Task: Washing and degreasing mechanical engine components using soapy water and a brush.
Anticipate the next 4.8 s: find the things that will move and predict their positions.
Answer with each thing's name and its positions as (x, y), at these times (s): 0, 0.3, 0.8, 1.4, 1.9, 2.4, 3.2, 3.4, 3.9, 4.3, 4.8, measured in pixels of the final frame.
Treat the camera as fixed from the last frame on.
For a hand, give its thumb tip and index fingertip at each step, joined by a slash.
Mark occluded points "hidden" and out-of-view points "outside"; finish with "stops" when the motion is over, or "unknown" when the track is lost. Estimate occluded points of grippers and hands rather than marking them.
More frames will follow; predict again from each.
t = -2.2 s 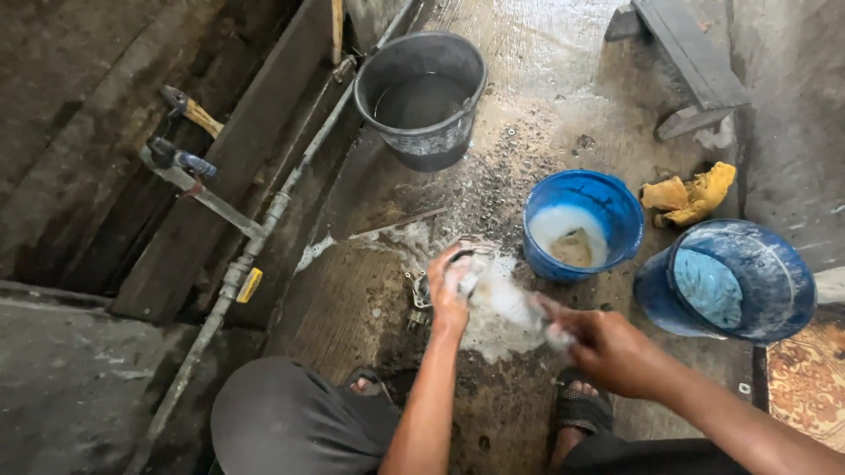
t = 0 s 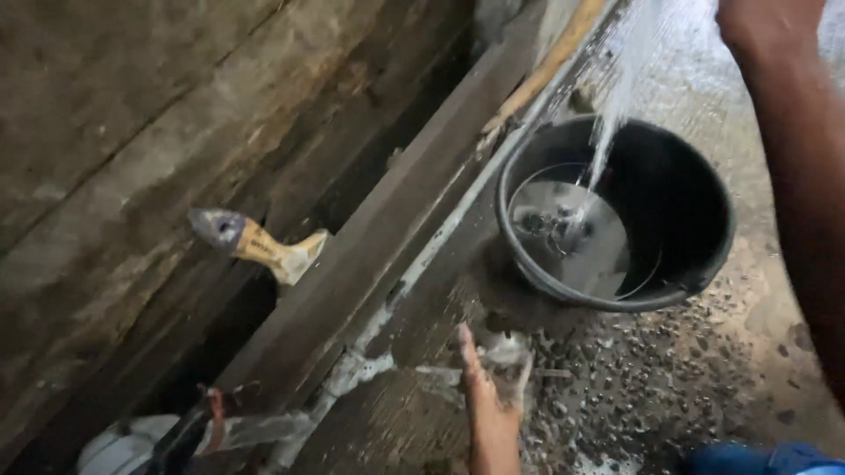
round silver metal housing: (506, 362) (500, 335) (500, 290) (490, 298) (484, 303) (496, 305) (475, 297) (505, 262) (565, 241) (616, 223) (686, 199)
left hand: (505, 357)/(469, 332) (455, 318)/(498, 312) (460, 281)/(494, 275) (460, 286)/(482, 274) (453, 292)/(485, 280) (477, 286)/(495, 287) (427, 293)/(484, 265) (472, 267)/(500, 251) (470, 322)/(484, 319) (484, 359)/(495, 357) (492, 379)/(505, 375)

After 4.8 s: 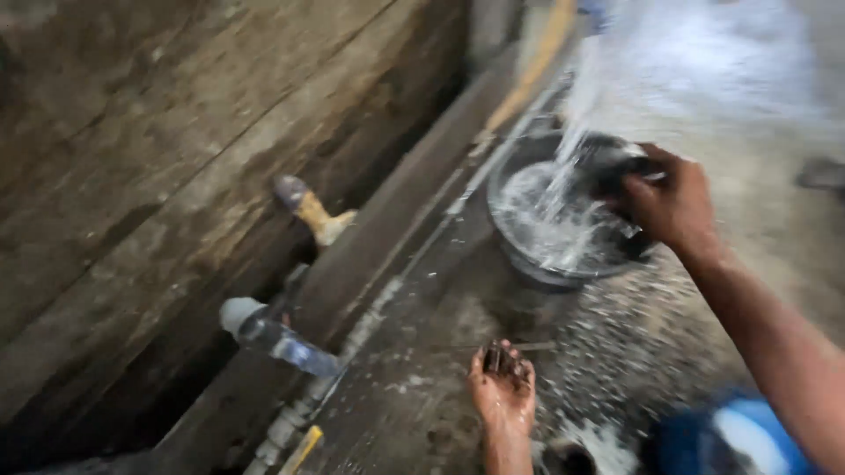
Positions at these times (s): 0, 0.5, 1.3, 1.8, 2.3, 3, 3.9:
round silver metal housing: (626, 182) outside hidden hidden outside outside outside
left hand: (483, 352)/(494, 348) outside (578, 463)/outside outside outside outside outside
right hand: (636, 187)/(624, 156) outside unknown

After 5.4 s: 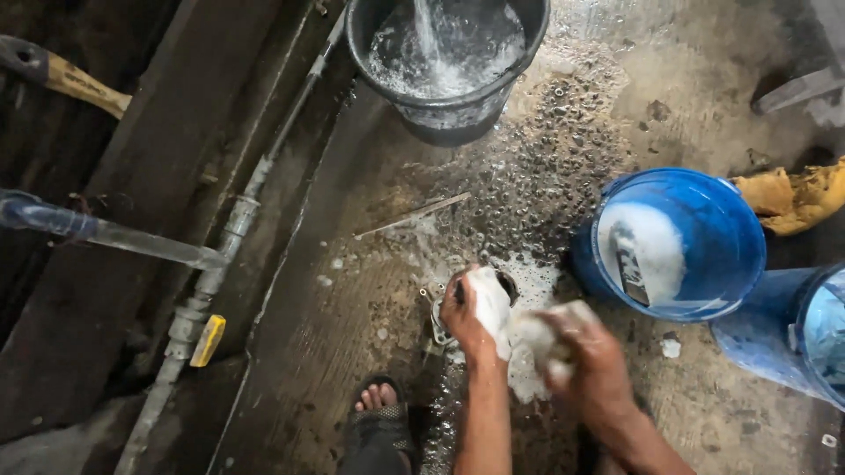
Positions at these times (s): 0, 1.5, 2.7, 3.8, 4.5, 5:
round silver metal housing: (487, 301) (530, 316) (529, 331) (515, 313) (524, 329) (518, 348)
soapy yellow sponge: (548, 343) (567, 329) (573, 343) (606, 345) (611, 323) (550, 337)
left hand: (469, 282)/(469, 273) (517, 295)/(526, 285) (532, 325)/(509, 306) (472, 284)/(517, 265) (482, 288)/(539, 290) (503, 297)/(544, 302)
right hand: (551, 357)/(524, 321) (544, 328)/(555, 300) (564, 359)/(565, 322) (632, 358)/(618, 331) (596, 319)/(602, 303) (545, 359)/(539, 319)

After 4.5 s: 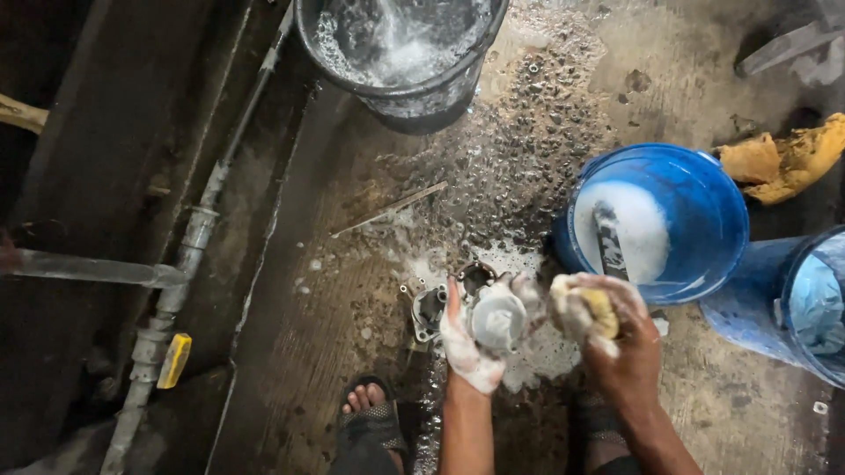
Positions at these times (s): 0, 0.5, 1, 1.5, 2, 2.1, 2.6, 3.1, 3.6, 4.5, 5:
round silver metal housing: (499, 321) (493, 341) (482, 346) (475, 344) (459, 316) (456, 307) (392, 187) (353, 147) (325, 122) (337, 122) (334, 121)
soapy yellow sponge: (585, 310) (520, 331) (507, 328) (521, 338) (589, 319) (659, 282) hidden hidden hidden hidden hidden
left hand: (454, 281)/(513, 280) (476, 290)/(518, 292) (464, 283)/(507, 291) (454, 283)/(486, 302) (423, 284)/(450, 317) (413, 280)/(441, 316) (366, 180)/(375, 180) (319, 136)/(334, 147) (292, 113)/(305, 125) (311, 118)/(317, 117) (301, 112)/(315, 113)
right hand: (570, 307)/(576, 290) (516, 354)/(506, 314) (497, 359)/(498, 327) (510, 375)/(508, 338) (587, 339)/(593, 316) (630, 285)/(649, 271) (427, 59)/(399, 46) (353, 30)/(354, 77) (397, 45)/(412, 50) (368, 43)/(353, 38) (288, 89)/(295, 88)

